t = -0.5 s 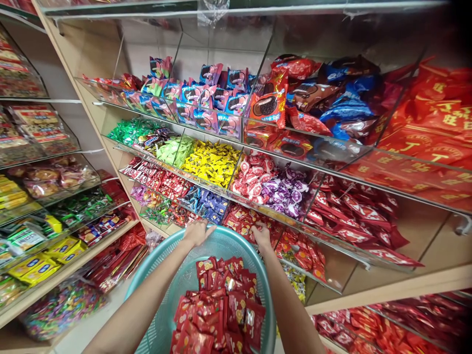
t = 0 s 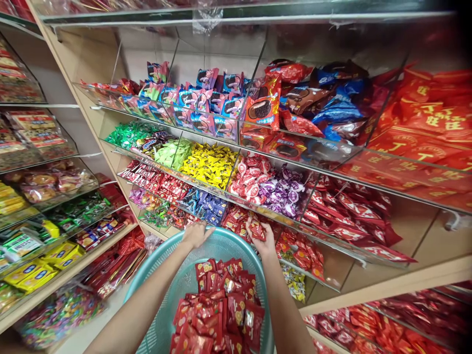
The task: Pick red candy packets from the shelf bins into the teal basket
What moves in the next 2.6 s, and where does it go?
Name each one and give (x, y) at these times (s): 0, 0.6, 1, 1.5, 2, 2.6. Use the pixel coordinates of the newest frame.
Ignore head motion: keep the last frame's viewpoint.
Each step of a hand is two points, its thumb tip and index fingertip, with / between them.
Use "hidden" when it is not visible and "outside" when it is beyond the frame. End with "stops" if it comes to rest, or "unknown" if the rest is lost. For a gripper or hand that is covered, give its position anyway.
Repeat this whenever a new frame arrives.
handful of red candy packets: (257, 230) (212, 242) hidden hidden hidden hidden
red candy packet: (205, 267) (205, 267) (205, 267) (190, 273) (189, 274) (188, 268)
right hand: (261, 223)/(259, 219) (211, 252)/(205, 234) (211, 261)/(209, 251) (221, 266)/(213, 257) (197, 272)/(191, 264) (192, 274)/(190, 263)

